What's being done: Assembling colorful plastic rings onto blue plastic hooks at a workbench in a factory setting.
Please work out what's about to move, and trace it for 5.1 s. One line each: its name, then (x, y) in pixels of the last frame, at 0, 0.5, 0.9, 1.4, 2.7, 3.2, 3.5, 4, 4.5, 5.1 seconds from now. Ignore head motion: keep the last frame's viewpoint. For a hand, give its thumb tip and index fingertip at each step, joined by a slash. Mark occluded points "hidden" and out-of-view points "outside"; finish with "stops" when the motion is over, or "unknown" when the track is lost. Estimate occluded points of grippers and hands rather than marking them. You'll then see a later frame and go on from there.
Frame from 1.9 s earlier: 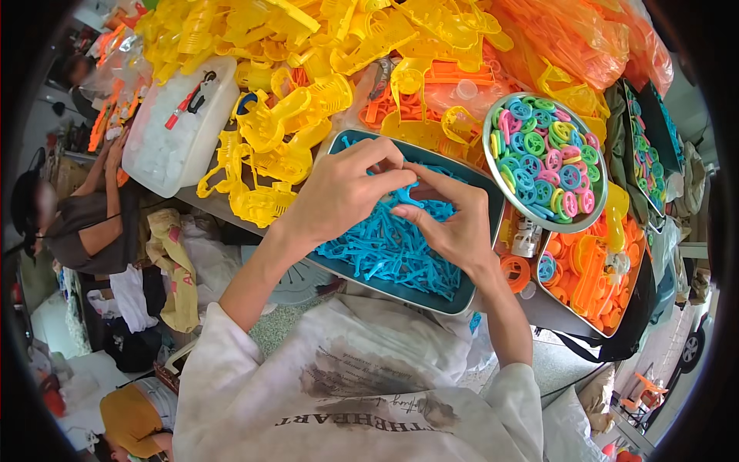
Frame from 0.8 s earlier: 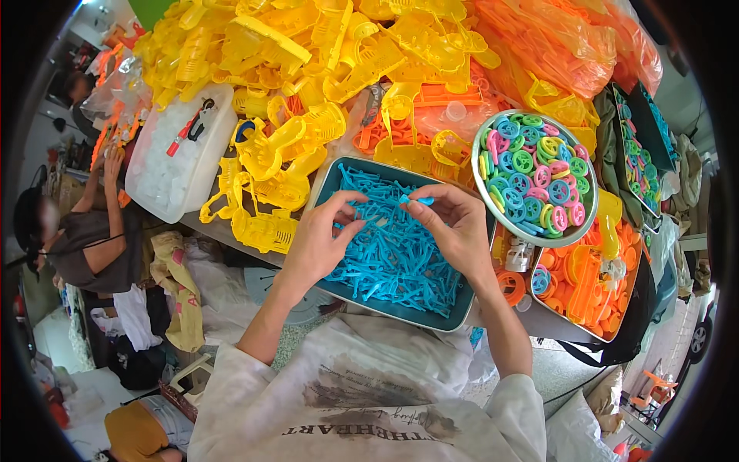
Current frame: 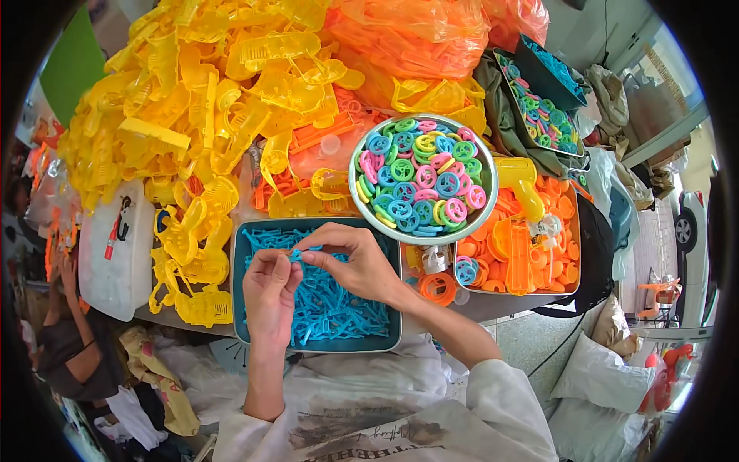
blue plastic hook: (298, 254) (303, 256) (304, 253) (307, 259) (309, 244) (310, 248) (313, 243) (301, 265) stops
left hand: (281, 258)/(281, 255) (285, 260)/(287, 255) (282, 260)/(288, 259) (287, 260)/(291, 262) (268, 271)/(265, 266) (290, 280)/(292, 270) (268, 272)/(266, 268) (264, 267)/(266, 261) (289, 267)/(289, 259) (295, 267)/(295, 257)
right hand: (305, 258)/(296, 249) (311, 257)/(303, 250) (313, 255)/(305, 248) (315, 258)/(306, 253) (309, 255)/(300, 245) (309, 250)/(295, 244) (310, 248)/(296, 236) (306, 282)/(296, 264) (307, 278)/(293, 264) (306, 285)/(303, 270)

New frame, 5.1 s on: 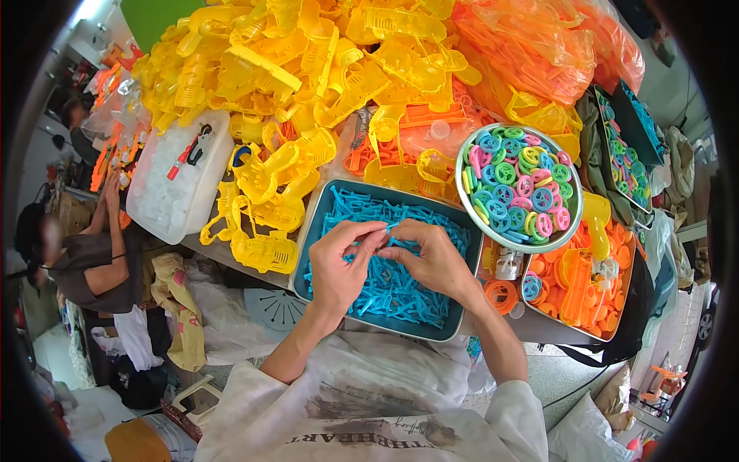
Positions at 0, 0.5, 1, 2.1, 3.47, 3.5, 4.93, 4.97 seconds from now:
blue plastic hook: (389, 233) (396, 235) (397, 240) (394, 224) (380, 250) (381, 250) hidden hidden
left hand: (379, 235)/(382, 225) (384, 239)/(386, 229) (382, 246)/(389, 231) (386, 246)/(392, 209) (379, 236)/(406, 227) (379, 236)/(407, 227) (486, 209)/(494, 193) (486, 203)/(493, 187)
right hand: (382, 257)/(382, 241) (384, 256)/(380, 242) (387, 257)/(386, 209) (391, 237)/(388, 229) (397, 248)/(390, 244) (398, 248)/(391, 244) (391, 243)/(390, 203) (391, 243)/(389, 204)

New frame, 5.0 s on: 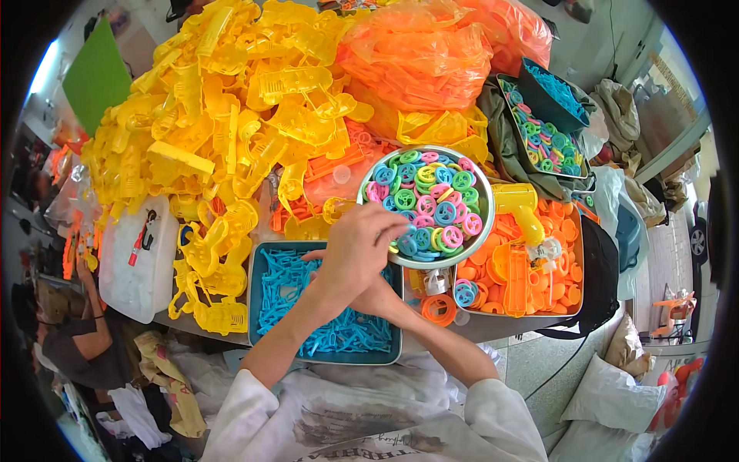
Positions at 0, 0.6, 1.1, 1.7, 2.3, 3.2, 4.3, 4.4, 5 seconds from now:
blue plastic hook: hidden hidden (298, 275) (317, 267) (336, 258) (338, 258) (335, 253) (339, 252) (330, 258)
blue plastic ring: (406, 244) (412, 273) (468, 297) stops
blue plastic ring: hidden hidden hidden (403, 244) (311, 271) (325, 271) (321, 270) (319, 268) (305, 268)
left hand: (395, 231)/(399, 215) (402, 271)/(407, 255) (459, 295)/(464, 284) (395, 238)/(395, 227) (309, 276)/(307, 266) (319, 279)/(320, 268) (313, 272)/(319, 260) (312, 272)/(317, 260) (300, 267)/(301, 254)
right hand: (323, 288)/(311, 255) (317, 288)/(317, 265) (296, 288)/(300, 267) (313, 283)/(307, 255) (324, 265)/(321, 259) (330, 257)/(326, 269) (333, 251)/(322, 262) (332, 251)/(324, 261) (325, 269)/(330, 241)

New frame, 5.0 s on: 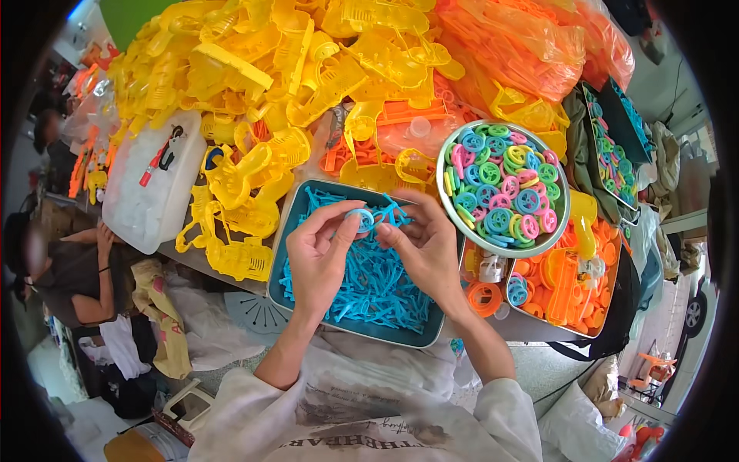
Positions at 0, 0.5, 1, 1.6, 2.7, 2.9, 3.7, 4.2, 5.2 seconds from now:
blue plastic hook: (390, 215) (380, 219) (378, 223) (375, 228) (381, 229) (378, 230) hidden hidden hidden
blue plastic ring: (361, 221) (360, 224) (363, 222) (364, 221) (369, 221) (366, 224) (375, 224) stops
left hand: (358, 219)/(359, 204) (358, 224)/(359, 209) (361, 221)/(360, 202) (354, 221)/(362, 201) (361, 224)/(360, 205) (360, 228)/(359, 207) (367, 238)/(366, 210) stops
right hand: (382, 227)/(392, 196) (380, 235)/(384, 212) (378, 235)/(380, 222) (379, 238)/(383, 230) (381, 229)/(384, 227) (379, 229)/(380, 234) (382, 231)/(375, 235) (382, 232)/(375, 234) (382, 242)/(384, 242)

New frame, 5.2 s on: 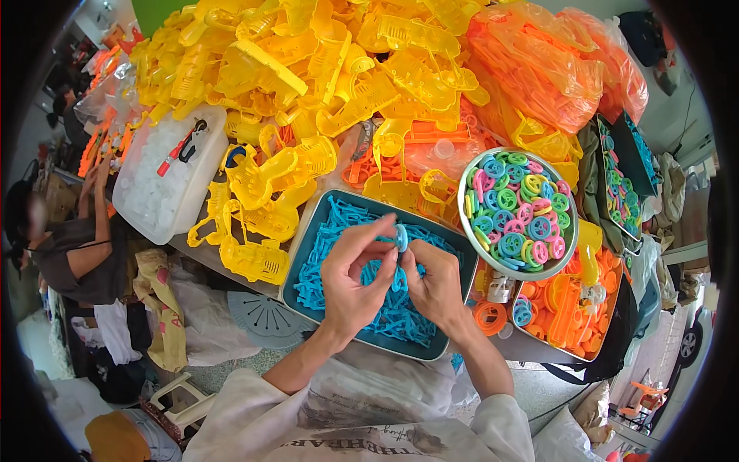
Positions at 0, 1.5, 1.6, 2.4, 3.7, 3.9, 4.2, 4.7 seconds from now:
blue plastic hook: hidden (397, 243) (396, 244) (411, 238) (386, 242) (386, 238) (383, 243) (381, 260)
blue plastic ring: (401, 238) (385, 237) (383, 237) (391, 231) (366, 233) (368, 238) (366, 243) (362, 243)
left hand: (394, 250)/(392, 220) (374, 235)/(378, 219) (375, 236)/(379, 220) (384, 234)/(384, 217) (368, 236)/(367, 219) (361, 233)/(365, 221) (353, 230)/(366, 231) (356, 212)/(366, 223)
right hand: (399, 257)/(401, 257) (400, 249)/(401, 237) (399, 249)/(400, 238) (404, 241)/(402, 236) (391, 256)/(390, 226) (390, 258)/(394, 225) (388, 262)/(387, 231) (381, 280)/(371, 249)

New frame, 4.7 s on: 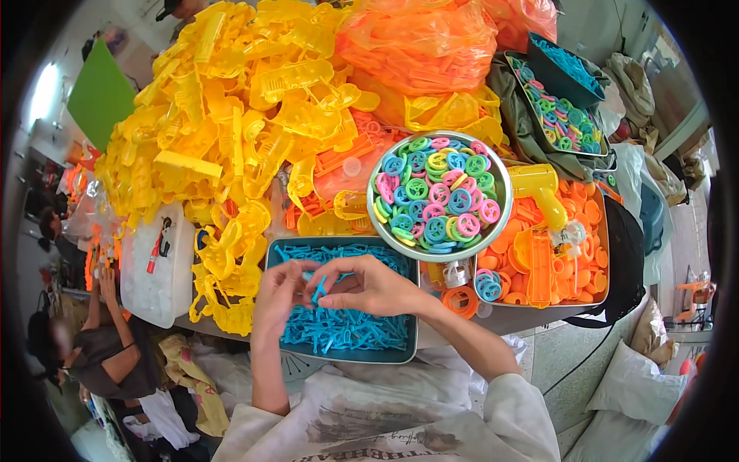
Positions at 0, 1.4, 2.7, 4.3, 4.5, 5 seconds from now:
blue plastic hook: (318, 289) (345, 262) (353, 261) (356, 259) (347, 266) (343, 270)
blue plastic ring: (308, 278) (315, 268) (322, 273) (326, 271) (318, 275) (319, 284)
left hand: (292, 255)/(308, 261) (310, 268)/(310, 259) (316, 272)/(317, 266) (321, 269)/(321, 267) (313, 273)/(314, 265) (319, 290)/(305, 268)
right hand: (322, 305)/(308, 282) (344, 267)/(354, 261) (347, 268)/(359, 263) (352, 260)/(363, 263) (344, 271)/(352, 266) (340, 278)/(344, 267)

